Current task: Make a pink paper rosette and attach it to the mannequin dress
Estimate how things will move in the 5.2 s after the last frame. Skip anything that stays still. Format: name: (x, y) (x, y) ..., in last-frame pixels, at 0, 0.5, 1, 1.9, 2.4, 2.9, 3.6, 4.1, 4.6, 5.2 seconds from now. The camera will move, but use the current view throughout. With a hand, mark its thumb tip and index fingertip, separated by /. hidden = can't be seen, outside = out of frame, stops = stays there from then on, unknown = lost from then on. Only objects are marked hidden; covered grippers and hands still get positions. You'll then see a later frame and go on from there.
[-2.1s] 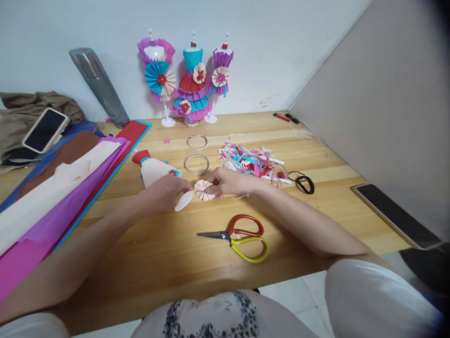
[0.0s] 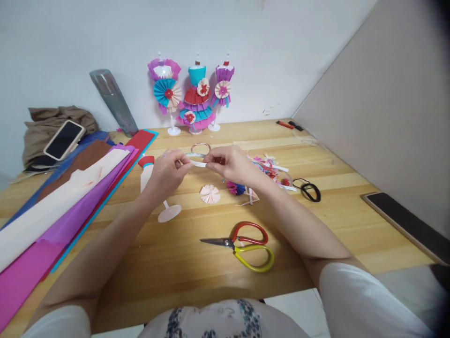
red and yellow scissors: (237, 244) (237, 244) (237, 244) (215, 151) (230, 139) (228, 174) (220, 169) (217, 171) (233, 231) (233, 231)
white tape roll: (196, 160) (202, 161) (190, 149) (203, 161) (194, 149) (198, 149) (206, 149) (197, 150) (195, 161) (196, 171)
left hand: (190, 164)/(187, 168) (198, 170)/(193, 173) (190, 160)/(187, 164) (204, 165)/(199, 167) (192, 158)/(191, 161) (195, 157)/(189, 160) (208, 167)/(193, 166) (204, 165)/(191, 165) (196, 175)/(189, 173) (203, 168)/(192, 168)
right hand: (208, 166)/(205, 169) (216, 155)/(215, 151) (250, 245)/(231, 238) (209, 158)/(211, 143) (221, 150)/(226, 133) (245, 166)/(217, 182) (229, 159)/(216, 179) (215, 163)/(214, 184) (242, 236)/(232, 231) (209, 173)/(203, 167)

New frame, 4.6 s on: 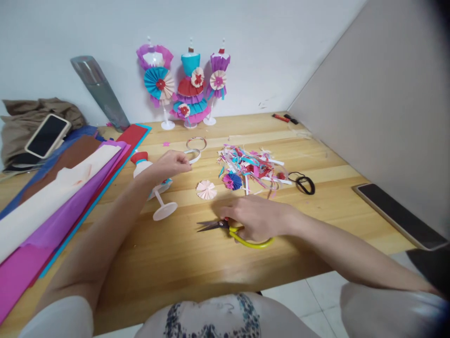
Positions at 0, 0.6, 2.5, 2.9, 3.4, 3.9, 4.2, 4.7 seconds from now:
red and yellow scissors: (230, 226) (230, 227) (228, 226) (250, 191) (220, 184) stops
white tape roll: (191, 157) (191, 167) hidden hidden hidden hidden hidden hidden
left hand: (192, 171)/(185, 169) (198, 164)/(187, 163) (203, 168)/(196, 167) (203, 161)/(194, 163) (211, 167)/(205, 169) (210, 166)/(201, 169) (210, 166)/(200, 169) (190, 144)/(185, 153)
right hand: (239, 231)/(229, 227) (204, 169)/(199, 163) (249, 233)/(223, 217) (249, 222)/(230, 191) (207, 196)/(216, 186) (205, 194)/(217, 189) (206, 192)/(217, 189) (213, 192)/(218, 181)

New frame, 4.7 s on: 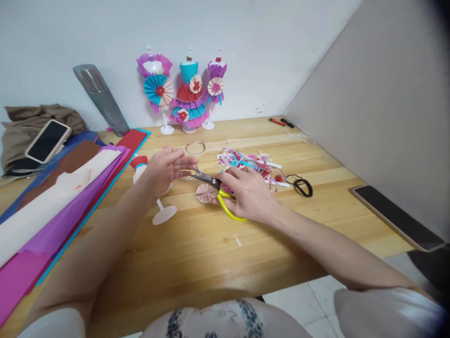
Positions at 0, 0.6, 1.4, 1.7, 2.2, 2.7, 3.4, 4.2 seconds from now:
red and yellow scissors: (219, 187) (220, 188) (219, 193) (226, 228) stops
left hand: (189, 149)/(184, 157) (194, 149)/(196, 150) (205, 179)/(193, 143) (205, 173)/(192, 136) (214, 184)/(203, 145) (214, 190)/(216, 159) (208, 178)/(205, 152) (205, 167)/(195, 147)
right hand: (211, 195)/(216, 185) (223, 188)/(222, 185) (223, 197)/(218, 190) (229, 227)/(220, 219) (212, 181)/(212, 183) (216, 150)/(213, 148) (214, 180)/(211, 185) (198, 175)/(203, 177)

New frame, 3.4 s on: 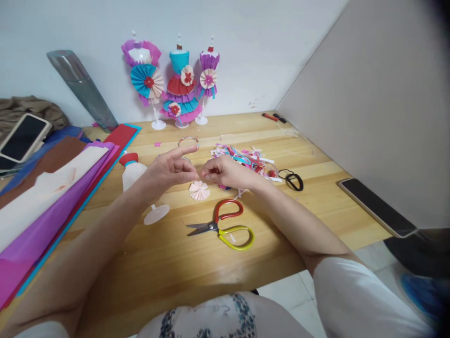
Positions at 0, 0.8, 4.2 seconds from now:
left hand: (200, 176)/(198, 148) (197, 165)/(187, 143) unknown
right hand: (207, 177)/(204, 182) (190, 173)/(196, 175) (180, 173)/(180, 177)

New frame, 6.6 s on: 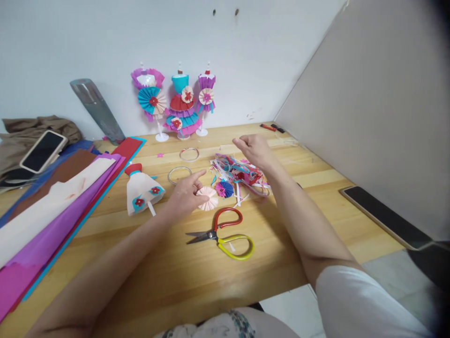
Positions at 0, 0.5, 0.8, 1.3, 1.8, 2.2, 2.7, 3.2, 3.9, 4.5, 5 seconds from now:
pale pink paper rosette: (207, 198) (200, 182) (192, 177) (190, 175) (194, 168) (191, 173) (190, 173) (190, 173) (198, 185) (201, 189) (192, 178)
left hand: (207, 197)/(207, 171) (203, 182)/(190, 156) (196, 174)/(179, 151) (195, 174)/(176, 147) (199, 172)/(187, 151) (196, 176)/(188, 152) (197, 176)/(186, 150) (194, 177)/(187, 149) (199, 190)/(206, 163) (203, 196)/(210, 170) (196, 184)/(199, 152)

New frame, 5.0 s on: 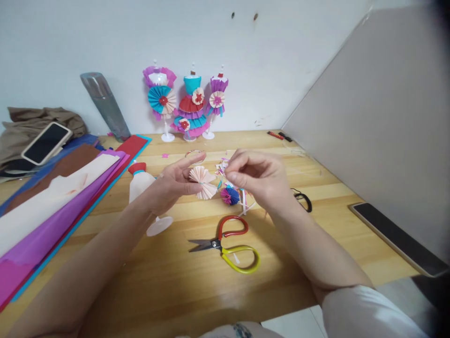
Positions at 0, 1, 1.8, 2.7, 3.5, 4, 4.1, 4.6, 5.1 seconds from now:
left hand: (206, 189)/(209, 156) (202, 183)/(203, 152) (203, 183)/(204, 153) (205, 188)/(210, 156) (206, 176)/(207, 165) (206, 180)/(209, 160) (206, 180)/(209, 159) (209, 180)/(211, 159) (211, 183)/(211, 155)
right hand: (223, 172)/(229, 176) (214, 187)/(210, 184) (212, 187)/(207, 185) (216, 180)/(215, 192) (214, 181)/(213, 190) (214, 181)/(208, 187) (215, 181)/(207, 187) (211, 183)/(207, 190) (210, 185)/(201, 186)

